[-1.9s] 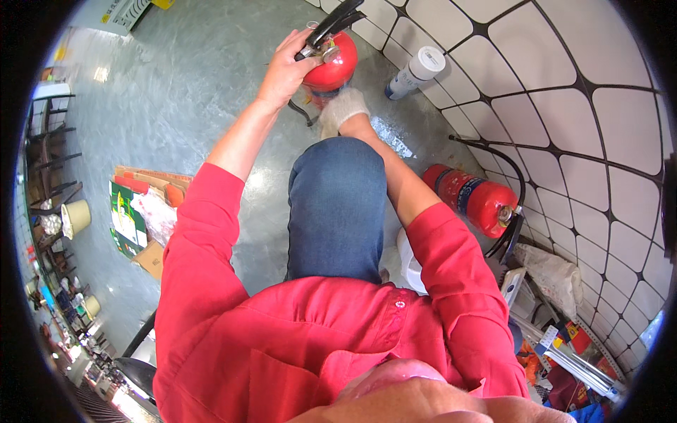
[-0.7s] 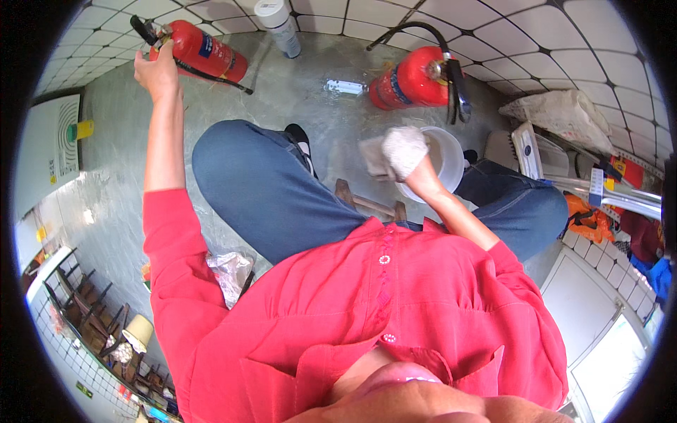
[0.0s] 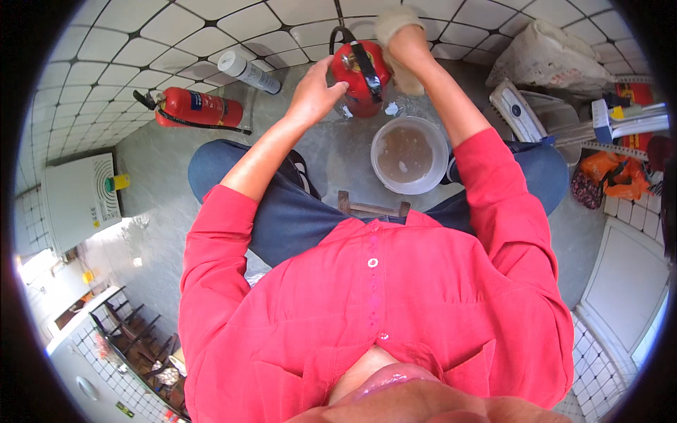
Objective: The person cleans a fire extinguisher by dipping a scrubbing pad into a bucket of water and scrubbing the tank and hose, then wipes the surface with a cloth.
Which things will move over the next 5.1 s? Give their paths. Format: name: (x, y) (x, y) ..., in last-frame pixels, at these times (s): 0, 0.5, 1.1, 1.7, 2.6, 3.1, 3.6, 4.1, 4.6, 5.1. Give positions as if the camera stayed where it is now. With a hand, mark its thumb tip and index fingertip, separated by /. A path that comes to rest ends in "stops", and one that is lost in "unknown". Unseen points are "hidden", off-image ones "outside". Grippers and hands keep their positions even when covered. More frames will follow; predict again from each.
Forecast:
red fire extinguisher with loose hose: (361, 76) (362, 69) (356, 83) (332, 85) (329, 81) (317, 94) (281, 104) (290, 102) (286, 103) (279, 107)
beige cleaning cloth: (400, 37) (388, 83) (382, 65) (370, 89) (356, 83) (315, 71) (312, 82) (284, 79) (309, 87) (318, 87)
left hand: (345, 84)/(330, 57) (344, 73)/(344, 54) (334, 69)/(338, 49) (286, 79)/(290, 69) (323, 58)/(301, 64) (290, 73)/(281, 69) (228, 98)/(231, 99) (230, 97)/(232, 96) (230, 95)/(232, 95) (220, 107)/(226, 107)
right hand: (380, 33)/(381, 33) (365, 102)/(378, 88) (382, 68)/(384, 66) (365, 74)/(368, 74) (347, 85)/(353, 73) (307, 78)/(311, 68) (309, 86)/(310, 82) (280, 91)/(282, 84) (297, 104)/(292, 87) (313, 87)/(316, 77)

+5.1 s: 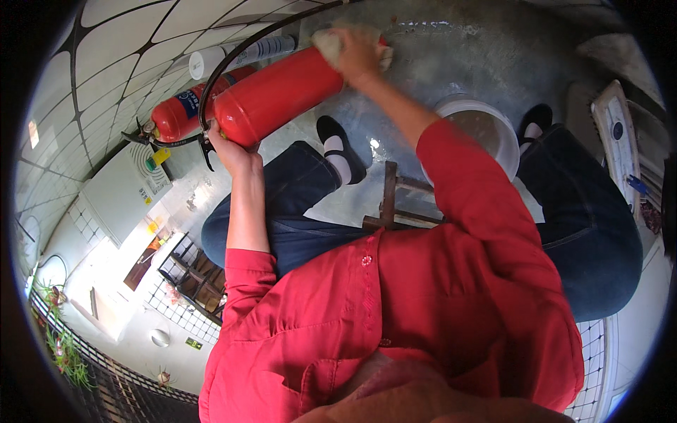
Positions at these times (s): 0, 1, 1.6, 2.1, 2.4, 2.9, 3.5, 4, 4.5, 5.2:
red fire extinguisher with loose hose: (291, 88) (310, 71) (295, 78) (324, 98) (317, 106) (321, 106) (308, 111) (301, 138) (303, 122) (281, 113)
beige cleaning cloth: (341, 44) (269, 79) (318, 48) (329, 45) (367, 66) (350, 179) (337, 93) (286, 97) (352, 72) (346, 77)
left hand: (212, 123)/(223, 110) (212, 102)/(225, 89) (223, 91)/(227, 78) (295, 115)/(280, 68) (291, 121)/(260, 70) (280, 118)/(259, 80) (275, 131)/(258, 94) (298, 166)/(263, 112) (296, 140)/(264, 130) (225, 154)/(217, 152)
right hand: (334, 47)/(335, 31) (268, 111)/(254, 88) (301, 37)/(298, 28) (323, 40)/(321, 40) (370, 65)/(375, 61) (345, 169)/(347, 163) (334, 88)/(335, 56) (271, 92)/(263, 79) (337, 60)/(333, 66) (351, 67)/(356, 59)

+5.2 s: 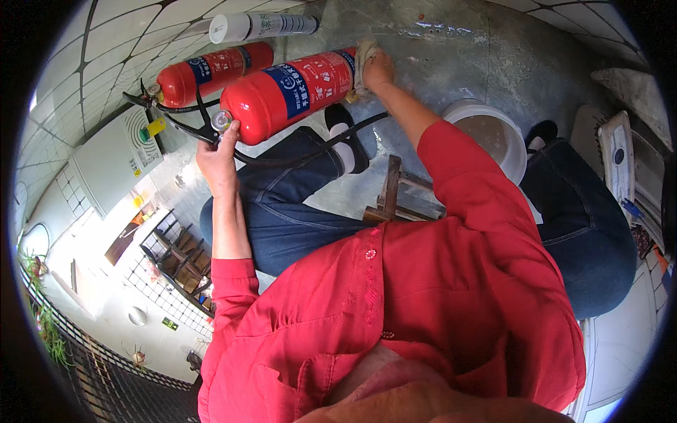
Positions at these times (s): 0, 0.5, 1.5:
red fire extinguisher with loose hose: (297, 90) (300, 88) (313, 113)
beige cleaning cloth: (363, 66) (343, 113) (258, 72)
left hand: (234, 125)/(225, 122) (232, 118)/(224, 115) (287, 136)/(257, 113)
right hand: (369, 56)/(375, 49) (349, 90)/(331, 97) (267, 88)/(268, 71)

